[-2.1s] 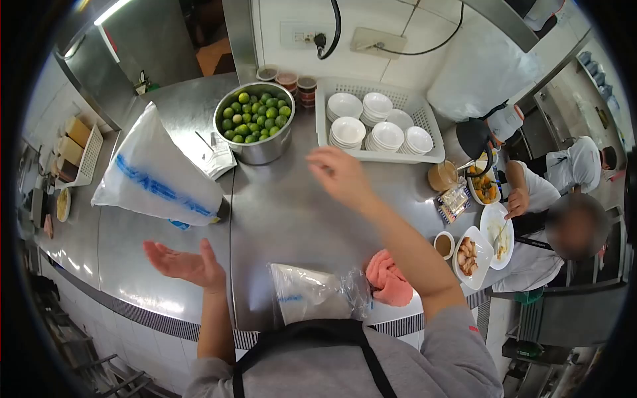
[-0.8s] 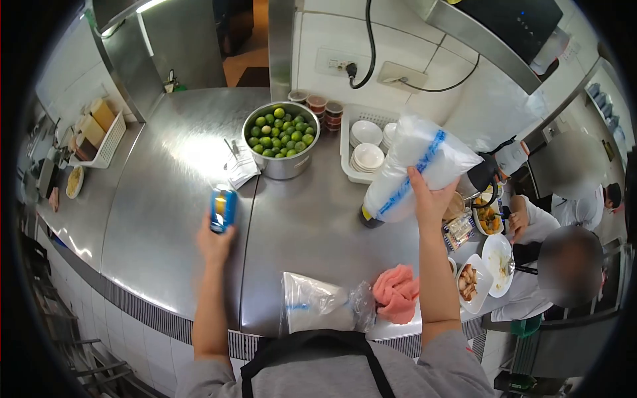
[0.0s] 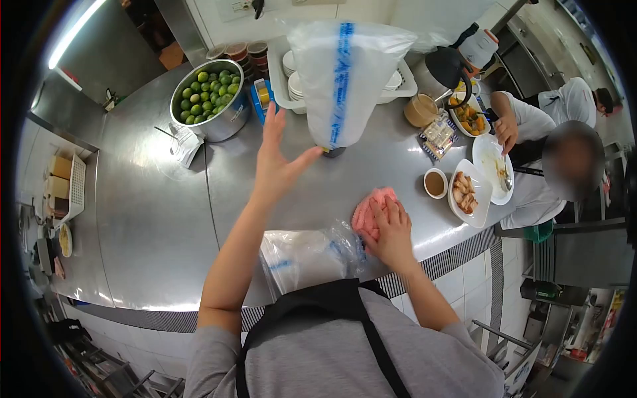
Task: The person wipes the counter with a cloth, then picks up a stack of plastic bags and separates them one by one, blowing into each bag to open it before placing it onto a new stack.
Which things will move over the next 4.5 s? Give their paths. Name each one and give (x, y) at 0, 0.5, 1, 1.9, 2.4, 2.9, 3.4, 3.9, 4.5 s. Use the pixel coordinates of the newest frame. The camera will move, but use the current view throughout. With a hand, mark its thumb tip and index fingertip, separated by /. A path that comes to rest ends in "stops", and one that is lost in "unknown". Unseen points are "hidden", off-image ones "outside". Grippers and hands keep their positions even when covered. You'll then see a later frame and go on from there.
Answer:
bottle covered with upturned plastic bags: (340, 85) (294, 88) (196, 122) (91, 211) (232, 93) (235, 105) stops
pink cloth: (373, 211) (365, 148) (394, 174) (215, 335) (366, 189) stops
flat stack of blue-striped plastic bags: (304, 259) (304, 259) (304, 259) (304, 259) (304, 259) (306, 259) (292, 259) (282, 237) (280, 201)
clear printed plastic wrapper: (333, 251) (333, 251) (333, 251) (333, 251) (333, 251) (328, 243) (323, 239) (296, 230) (248, 216)
left hand: (318, 145)/(273, 105) (329, 133)/(273, 108) (245, 143)/(193, 139) (143, 218)/(116, 212) (276, 126)/(222, 116) (293, 247)/(283, 235) (289, 243)/(267, 236) (268, 220)/(251, 210) (199, 213)/(210, 213)
right hand: (373, 223)/(377, 200) (367, 164)/(364, 146) (393, 177)/(395, 161) (213, 335)/(212, 333) (369, 171)/(369, 164) (348, 245)/(351, 240) (354, 236)/(327, 242) (300, 244)/(301, 229) (307, 207)/(308, 199)

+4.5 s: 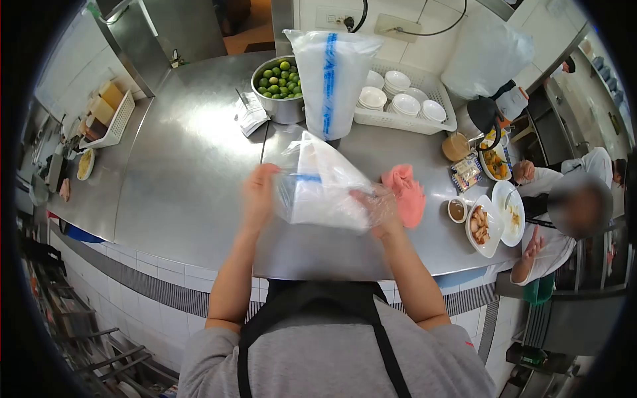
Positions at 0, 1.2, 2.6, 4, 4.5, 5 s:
flat stack of blue-striped plastic bags: (326, 187) (331, 217) (336, 222) (334, 220) (342, 249) (334, 210)
clear printed plastic wrapper: (299, 187) (244, 170) stops
left hand: (263, 164)/(271, 169) (311, 212)/(311, 196) (336, 209)/(329, 204) (295, 206)/(288, 194) (308, 271)/(308, 262) (319, 201)/(331, 178)
right hand: (357, 190)/(357, 186) (395, 195)/(397, 188) (364, 210)/(364, 198) (332, 201)/(332, 172) (343, 227)/(341, 215) (394, 215)/(402, 203)

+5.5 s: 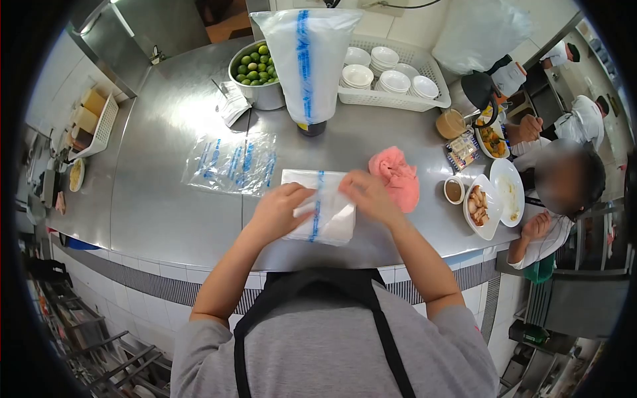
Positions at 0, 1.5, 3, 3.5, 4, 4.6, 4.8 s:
bottle covered with upturned plastic bags: (306, 68) (306, 68) (344, 79) (358, 87) stops
pink cloth: (396, 176) (396, 176) (396, 176) (391, 172) (424, 186) stops
flat stack of blue-striped plastic bags: (318, 207) (316, 210) (316, 210) (326, 215) (337, 225) stops
single blue-striped plastic bag: hidden (342, 158) (345, 74) (355, 84) stops
single blue-striped plastic bag: hidden hidden hidden hidden (338, 205) (342, 175) (346, 167)
left hand: (311, 204)/(313, 186) (310, 152)/(304, 147) (346, 125)/(344, 103) (316, 190)/(317, 178) (332, 199)/(334, 184) (326, 147)/(325, 145) (330, 140)/(327, 133)
right hand: (339, 193)/(341, 187) (382, 105)/(378, 126) (331, 115)/(353, 79) (392, 179)/(393, 170) (359, 190)/(357, 188) (373, 154)/(371, 146) (382, 145)/(378, 136)

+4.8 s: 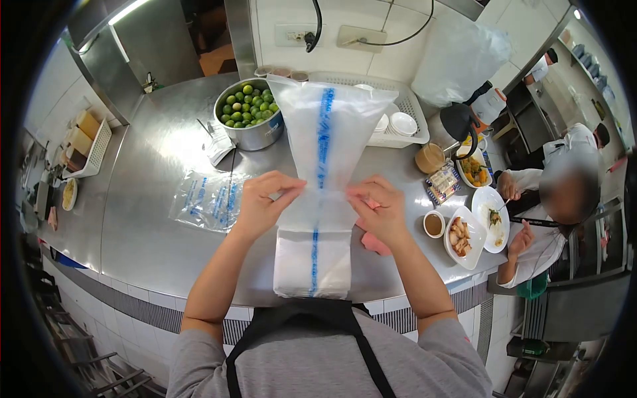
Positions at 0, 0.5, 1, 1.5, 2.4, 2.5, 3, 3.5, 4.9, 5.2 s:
single blue-striped plastic bag: (318, 214) (326, 254) (324, 247) (323, 175) (329, 110) (329, 131) (329, 138) (329, 138) hidden hidden
single blue-striped plastic bag: hidden hidden hidden hidden hidden hidden (315, 236) (323, 193) (325, 128) (323, 132)
left hand: (303, 188)/(300, 182) (296, 237)/(282, 230) (319, 198)/(312, 190) (296, 86)/(298, 99) (307, 129)/(306, 108) (322, 161)/(312, 132) (295, 230)/(299, 223) (301, 165)/(298, 154) (297, 141)/(304, 143) (308, 160)/(309, 123)
right hand: (353, 191)/(349, 183) (383, 216)/(380, 220) (371, 190)/(374, 193) (404, 107)/(399, 113) (353, 135)/(360, 109) (345, 153)/(351, 132) (337, 226)/(337, 224) (370, 172)/(364, 164) (355, 151)/(348, 154) (345, 155)/(366, 123)

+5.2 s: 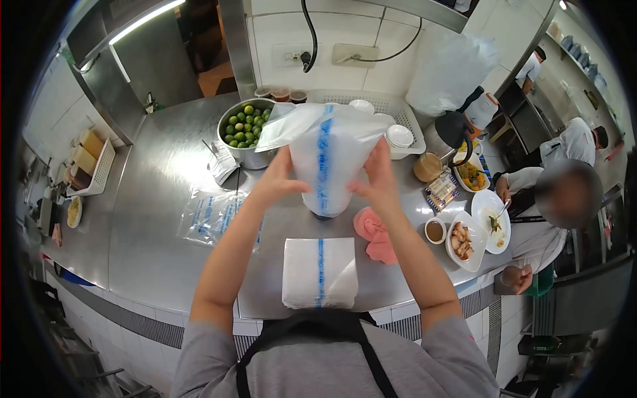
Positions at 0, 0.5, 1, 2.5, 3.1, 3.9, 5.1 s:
single blue-striped plastic bag: hidden hidden (319, 268) (305, 241) (311, 193) (351, 178) (333, 154)
left hand: (311, 176)/(311, 141) (321, 209)/(318, 182) (314, 282)/(310, 264) (303, 201)/(295, 205) (306, 99)/(298, 114) (296, 107)/(298, 115) (319, 211)/(316, 180)
right hand: (346, 170)/(364, 139) (332, 210)/(342, 185) (339, 264)/(338, 258) (356, 223)/(349, 223) (404, 101)/(403, 109) (353, 117)/(351, 121) (337, 213)/(344, 193)

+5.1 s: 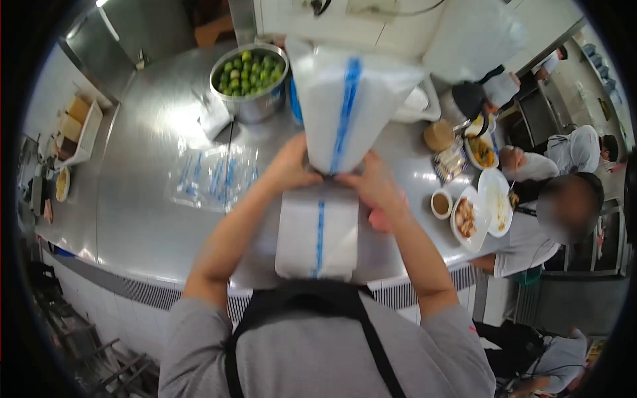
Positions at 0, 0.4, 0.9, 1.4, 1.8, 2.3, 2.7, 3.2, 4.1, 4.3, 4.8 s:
single blue-striped plastic bag: hidden (317, 229) (324, 211) (339, 177) (367, 193) (320, 121) (345, 95) (344, 104) stops
single blue-striped plastic bag: hidden hidden hidden hidden hidden hidden hidden hidden (324, 205) (319, 212) (321, 218)
left hand: (321, 172)/(320, 136) (299, 226)/(297, 214) (308, 207)/(307, 200) (313, 141)/(308, 136) (313, 161)/(302, 167) (305, 96)/(314, 89) (301, 134)/(300, 116) (311, 174)/(306, 141) (311, 186)/(310, 180) (303, 188)/(298, 182) (301, 202)/(296, 194)
right hand: (341, 176)/(350, 153) (336, 241)/(335, 231) (354, 194)/(354, 189) (393, 164)/(392, 160) (441, 156)/(438, 161) (386, 91)/(375, 91) (377, 131)/(384, 123) (346, 192)/(354, 168) (352, 189)/(353, 184) (349, 189)/(365, 191) (356, 198)/(360, 200)

